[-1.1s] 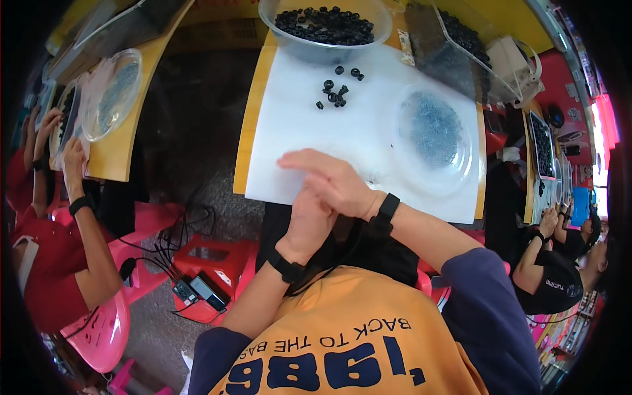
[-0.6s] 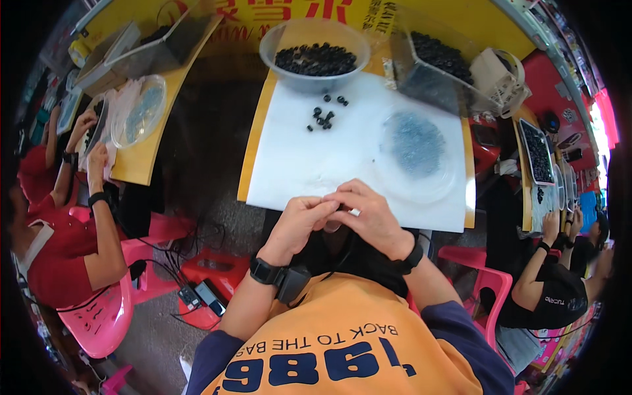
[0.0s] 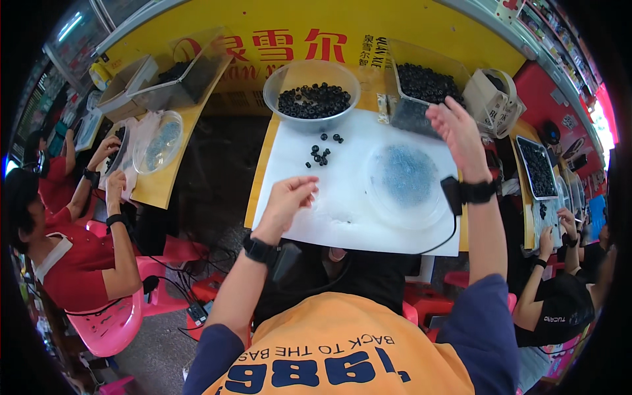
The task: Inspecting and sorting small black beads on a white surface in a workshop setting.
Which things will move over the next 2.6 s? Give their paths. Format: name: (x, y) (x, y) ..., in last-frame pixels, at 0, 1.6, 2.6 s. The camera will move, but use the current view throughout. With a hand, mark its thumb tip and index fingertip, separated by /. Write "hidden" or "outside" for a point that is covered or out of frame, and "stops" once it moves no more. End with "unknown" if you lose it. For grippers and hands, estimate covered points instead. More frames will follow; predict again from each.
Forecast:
left hand: (313, 183)/(318, 180) (325, 205)/(329, 198) (327, 205)/(330, 197)
right hand: (441, 110)/(443, 101) (391, 181)/(391, 180) (375, 168)/(380, 168)

